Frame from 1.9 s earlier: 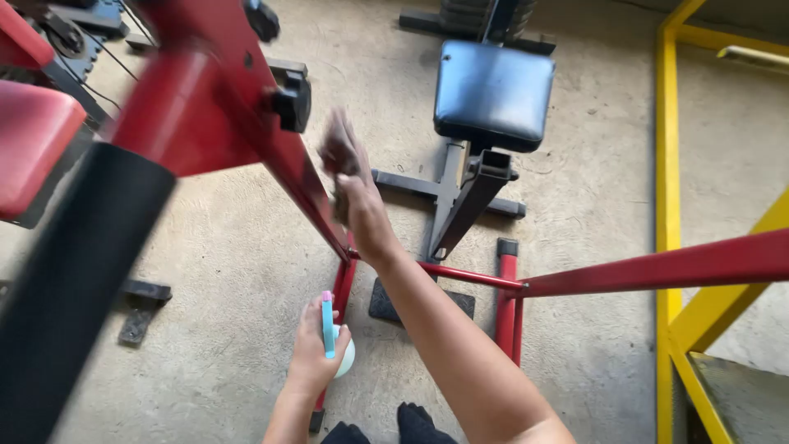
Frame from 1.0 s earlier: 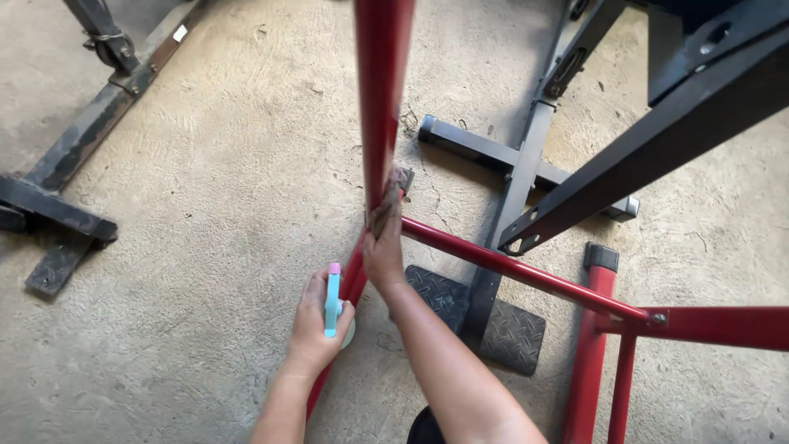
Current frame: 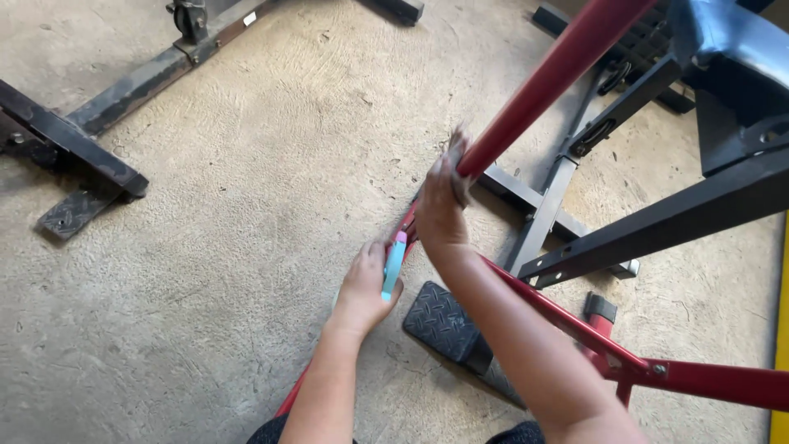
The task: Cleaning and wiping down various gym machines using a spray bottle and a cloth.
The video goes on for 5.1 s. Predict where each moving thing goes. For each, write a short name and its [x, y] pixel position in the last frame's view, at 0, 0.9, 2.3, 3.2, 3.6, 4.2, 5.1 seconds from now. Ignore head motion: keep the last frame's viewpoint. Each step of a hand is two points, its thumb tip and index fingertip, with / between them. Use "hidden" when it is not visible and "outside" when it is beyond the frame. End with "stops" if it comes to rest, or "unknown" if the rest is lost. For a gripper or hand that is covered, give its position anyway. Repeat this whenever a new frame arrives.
pale green spray bottle with blue trigger head: [392, 274] [427, 289] [474, 304] [438, 281] [458, 298] [418, 280] [313, 263]
frayed gray-brown cleaning cloth: [457, 166] [461, 240] [622, 354] [450, 252] [567, 328] [574, 303] [364, 254]
left hand: [395, 278]/[384, 250] [430, 295]/[431, 260] [476, 308]/[486, 279] [440, 284]/[447, 252] [462, 307]/[471, 273] [423, 285]/[424, 254] [319, 267]/[310, 234]
right hand: [429, 194]/[442, 166] [424, 265]/[454, 227] [614, 343]/[616, 339] [469, 258]/[466, 243] [596, 340]/[579, 330] [540, 296]/[563, 288] [355, 296]/[342, 263]

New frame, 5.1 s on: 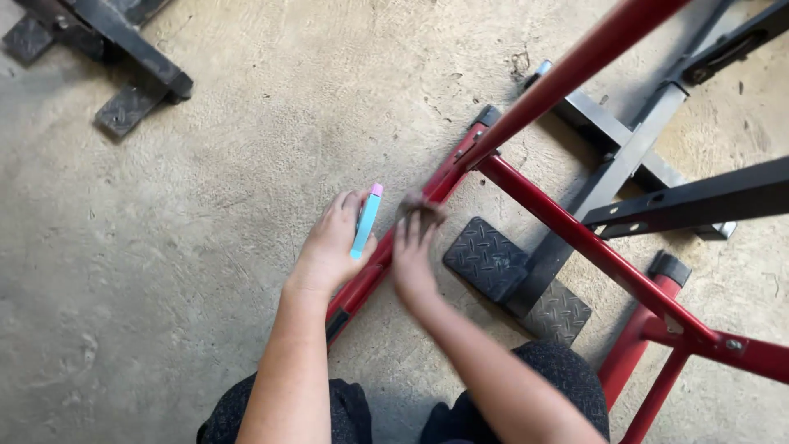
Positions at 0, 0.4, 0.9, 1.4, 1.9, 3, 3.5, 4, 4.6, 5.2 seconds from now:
pale green spray bottle with blue trigger head: [364, 229] [354, 224] [364, 217] [395, 214] [406, 213] [428, 227] [521, 262] [592, 326] [620, 422] [747, 383]
frayed gray-brown cleaning cloth: [420, 212] [417, 192] [413, 168] [433, 221] [411, 259] hidden [591, 235] [699, 363] outside outside
left hand: [370, 235]/[362, 193] [358, 233]/[350, 189] [368, 227]/[366, 184] [399, 222]/[399, 176] [411, 223]/[413, 176] [433, 235]/[439, 190] [520, 269]/[541, 235] [596, 337]/[628, 311] [613, 427]/[656, 427] [742, 394]/outside
right hand: [406, 259]/[394, 219] [299, 335]/[283, 311] [424, 215]/[417, 177] [436, 236]/[437, 216] [425, 268]/[417, 254] [377, 242]/[383, 223] [588, 286]/[566, 251] [669, 392]/[672, 355] outside outside

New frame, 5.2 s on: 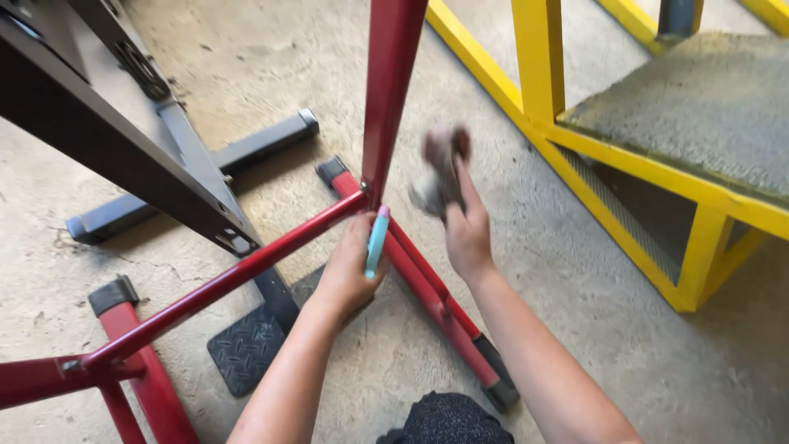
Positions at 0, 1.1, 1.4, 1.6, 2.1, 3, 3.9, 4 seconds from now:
pale green spray bottle with blue trigger head: [375, 249] [358, 128] [363, 237] [335, 283] [317, 316] [341, 316] [240, 202] [232, 175]
frayed gray-brown cleaning cloth: [441, 170] [426, 40] [372, 236] [361, 279] [361, 267] [393, 322] [289, 113] outside
left hand: [384, 254]/[374, 213] [376, 113]/[372, 53] [386, 223]/[380, 187] [349, 276]/[342, 230] [323, 321]/[323, 281] [346, 324]/[348, 284] [258, 204]/[241, 110] [254, 174]/[240, 79]
right hand: [454, 207]/[456, 158] outside [470, 91]/[446, 61] [391, 220]/[385, 211] [387, 292]/[363, 277] [400, 304]/[400, 305] [350, 100]/[341, 93] outside

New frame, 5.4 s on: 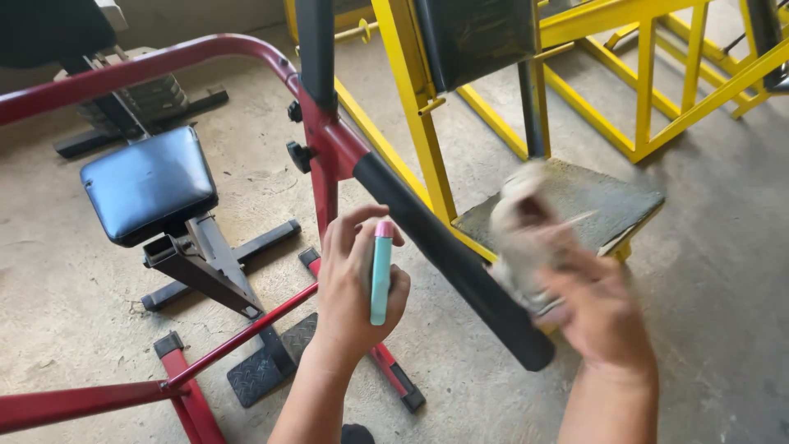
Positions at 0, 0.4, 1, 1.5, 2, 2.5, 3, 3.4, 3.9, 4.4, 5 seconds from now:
pale green spray bottle with blue trigger head: [380, 281] [445, 275] [456, 284] outside outside outside outside outside outside outside outside
frayed gray-brown cleaning cloth: [533, 234] [507, 262] [542, 268] [537, 254] outside hidden outside outside outside hidden outside
left hand: [388, 275]/[393, 240] [448, 280]/[453, 223] [464, 290]/[458, 242] outside outside outside outside outside outside outside outside
right hand: [571, 255]/[556, 206] [482, 306]/[451, 287] [496, 269]/[469, 249] [486, 234]/[482, 222] [321, 431]/[275, 428] unknown

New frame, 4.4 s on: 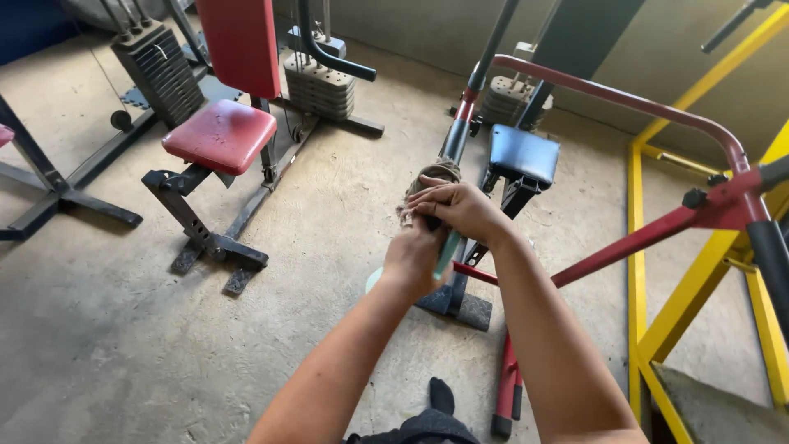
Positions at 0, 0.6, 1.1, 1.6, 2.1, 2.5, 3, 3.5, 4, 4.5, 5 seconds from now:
pale green spray bottle with blue trigger head: [441, 261] [455, 264] [409, 297] [326, 274] [237, 254] [172, 242] [181, 198] [257, 119] [288, 48] [276, 42] [285, 42]
frayed gray-brown cleaning cloth: [432, 185] [448, 170] [450, 152] [401, 207] [285, 179] [224, 176] [220, 134] [294, 65] outside outside outside
left hand: [442, 270]/[435, 223] [454, 273]/[445, 236] [439, 294]/[452, 251] [352, 254]/[365, 228] [264, 239]/[266, 227] [203, 227]/[218, 198] [202, 187]/[204, 179] [270, 110]/[274, 101] [305, 42]/outside [297, 45]/outside [300, 39]/outside
right hand: [418, 206]/[409, 199] [422, 194]/[418, 186] [428, 179]/[419, 171] [388, 218]/[384, 208] [313, 178]/[293, 169] [239, 184]/[228, 176] [238, 142]/[225, 133] [305, 66]/[303, 66] outside [295, 24]/outside outside

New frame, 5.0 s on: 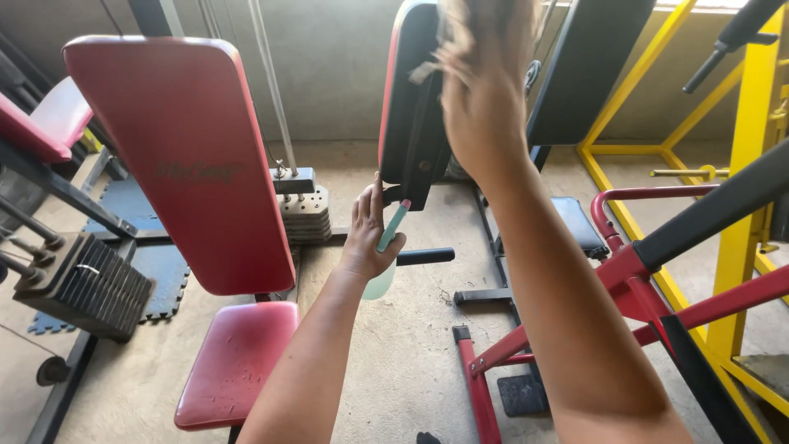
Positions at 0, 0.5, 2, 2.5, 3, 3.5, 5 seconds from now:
pale green spray bottle with blue trigger head: [386, 250] [379, 258] [386, 257] [403, 252] [402, 253] [397, 248] [366, 262]
frayed gray-brown cleaning cloth: [466, 43] [411, 140] [440, 210] outside [488, 14] [452, 170] [369, 135]
left hand: [398, 236]/[374, 176] [393, 231]/[373, 187] [392, 239]/[392, 203] [406, 236]/[390, 183] [406, 234]/[393, 185] [404, 227]/[404, 191] [378, 242]/[368, 197]
right hand: [461, 63]/[480, 11] [389, 176]/[397, 151] [458, 206]/[463, 192] outside [482, 10]/[466, 50] [442, 198]/[435, 195] [350, 161]/[355, 154]

